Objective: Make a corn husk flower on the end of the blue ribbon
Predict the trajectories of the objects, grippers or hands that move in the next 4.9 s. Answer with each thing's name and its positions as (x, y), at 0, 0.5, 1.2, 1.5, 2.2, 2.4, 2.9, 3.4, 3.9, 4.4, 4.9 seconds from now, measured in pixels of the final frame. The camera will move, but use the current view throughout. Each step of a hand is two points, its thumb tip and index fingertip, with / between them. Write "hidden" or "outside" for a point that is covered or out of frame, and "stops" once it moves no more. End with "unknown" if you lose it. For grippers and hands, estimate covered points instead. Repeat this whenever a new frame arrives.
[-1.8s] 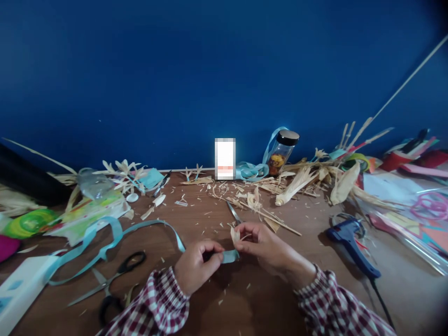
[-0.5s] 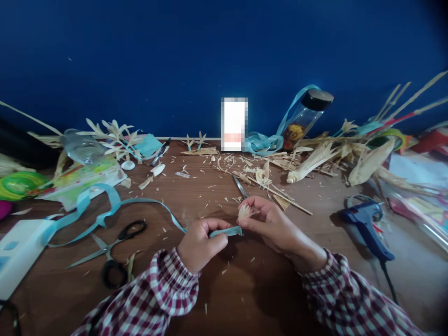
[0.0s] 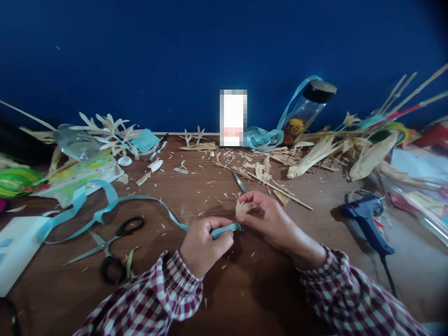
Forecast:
corn husk flower: (242, 209) (240, 210) (235, 213) (240, 211) (238, 215) (237, 213) (235, 215) stops
right hand: (238, 218)/(238, 204) (237, 218)/(238, 206) (233, 221)/(236, 220) (240, 221)/(234, 216) (239, 222)/(235, 219) (240, 218)/(235, 216) (240, 219)/(237, 219) stops

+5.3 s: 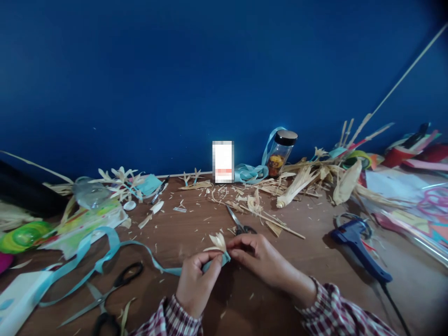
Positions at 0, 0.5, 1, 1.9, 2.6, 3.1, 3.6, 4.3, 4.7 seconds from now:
corn husk flower: (219, 245) (224, 248) (229, 243) (236, 232) (231, 236) (230, 237) (230, 236) (228, 242) (231, 238)
left hand: (222, 256)/(228, 261) (226, 260)/(231, 261) (226, 261)/(228, 262) (234, 259)/(233, 250) (220, 252)/(221, 248) (222, 253)/(223, 248) (222, 255)/(223, 250) (229, 260)/(226, 253) (230, 258)/(224, 243)
right hand: (231, 254)/(225, 252) (230, 254)/(226, 257) (232, 251)/(233, 256) (236, 239)/(237, 246) (229, 247)/(232, 251) (230, 246)/(233, 253) (230, 248)/(233, 254) (227, 250)/(233, 256) (230, 247)/(235, 252)

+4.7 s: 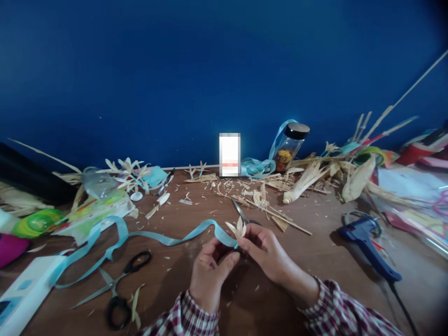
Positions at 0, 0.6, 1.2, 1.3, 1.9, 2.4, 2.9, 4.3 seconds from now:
long light blue ribbon: (133, 233) (132, 232) (133, 232) (135, 231) (135, 233) (135, 232) (134, 233) (148, 215)
corn husk flower: (239, 231) (237, 230) (236, 230) (237, 231) (236, 230) (237, 230) (237, 227) (251, 222)
left hand: (238, 250)/(232, 234) (234, 249)/(232, 240) (231, 251)/(231, 244) (233, 251)/(232, 245) (232, 249)/(233, 249) (233, 250)/(233, 249) (231, 247)/(229, 246) (136, 205)/(121, 222)
right hand: (238, 239)/(242, 244) (237, 239)/(241, 246) (237, 239)/(240, 246) (237, 239)/(239, 245) (237, 239)/(240, 245) (236, 238)/(241, 242) (238, 236)/(242, 240) (253, 229)/(256, 234)

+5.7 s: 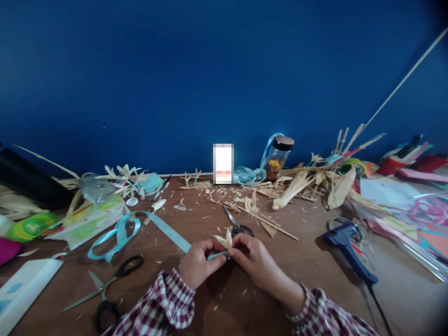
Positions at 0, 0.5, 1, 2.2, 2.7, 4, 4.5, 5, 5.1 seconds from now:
left hand: (226, 257)/(225, 255) (226, 258)/(223, 261) (228, 260)/(226, 263) (230, 258)/(226, 263) (228, 258)/(223, 263) (228, 262)/(219, 268) (230, 263)/(222, 270) (227, 257)/(228, 265) (227, 258)/(228, 266)
right hand: (230, 251)/(233, 254) (227, 254)/(228, 257) (230, 252)/(234, 259) (228, 249)/(233, 257) (230, 250)/(232, 256) (229, 262)/(230, 258) (231, 260)/(233, 259) (226, 251)/(234, 254) (227, 252)/(234, 253)

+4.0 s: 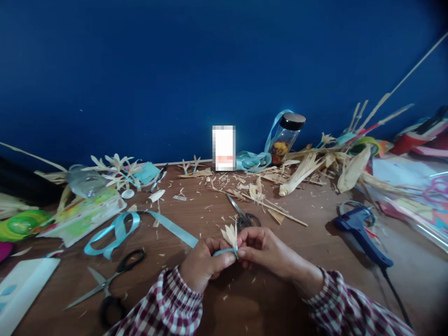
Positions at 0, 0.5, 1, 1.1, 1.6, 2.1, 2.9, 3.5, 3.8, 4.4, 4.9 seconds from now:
long light blue ribbon: (147, 212) (147, 208) (142, 204) (142, 203) (143, 206) (146, 210) (146, 205) stops
corn husk flower: (231, 237) (234, 237) (235, 228) (235, 227) (236, 230) (237, 236) (237, 231) stops
left hand: (235, 255)/(226, 260) (238, 256)/(229, 263) (234, 249)/(235, 257) (234, 250)/(235, 258) (236, 250)/(235, 257) (240, 256)/(232, 259) (235, 245)/(235, 250) (228, 245)/(233, 248) (224, 248)/(230, 225) (230, 242)/(235, 247) (236, 249)/(236, 256)
right hand: (238, 256)/(237, 250) (239, 254)/(241, 251) (233, 243)/(241, 245) (234, 244)/(241, 244) (237, 246)/(244, 247) (241, 251)/(240, 252) (239, 240)/(242, 244) stops

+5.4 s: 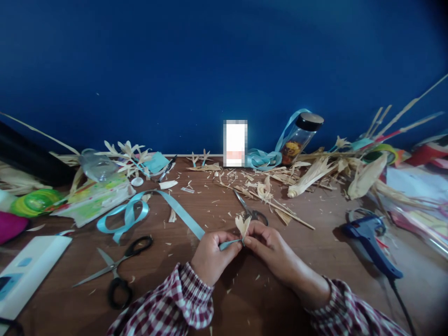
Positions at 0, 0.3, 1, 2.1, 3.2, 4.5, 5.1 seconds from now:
corn husk flower: (243, 227) (242, 230) (236, 225) (241, 233) (247, 228) (249, 223) (253, 227)
left hand: (241, 243)/(241, 248) (249, 248)/(241, 256) (244, 241)/(241, 246) (247, 250)/(234, 256) (240, 246)/(243, 251) (240, 236)/(242, 242) (230, 241)/(228, 244)
right hand: (244, 237)/(247, 244) (245, 240)/(243, 246) (247, 234)/(241, 235) (246, 253)/(246, 245) (242, 241)/(245, 243) (245, 232)/(249, 245) (249, 239)/(254, 249)

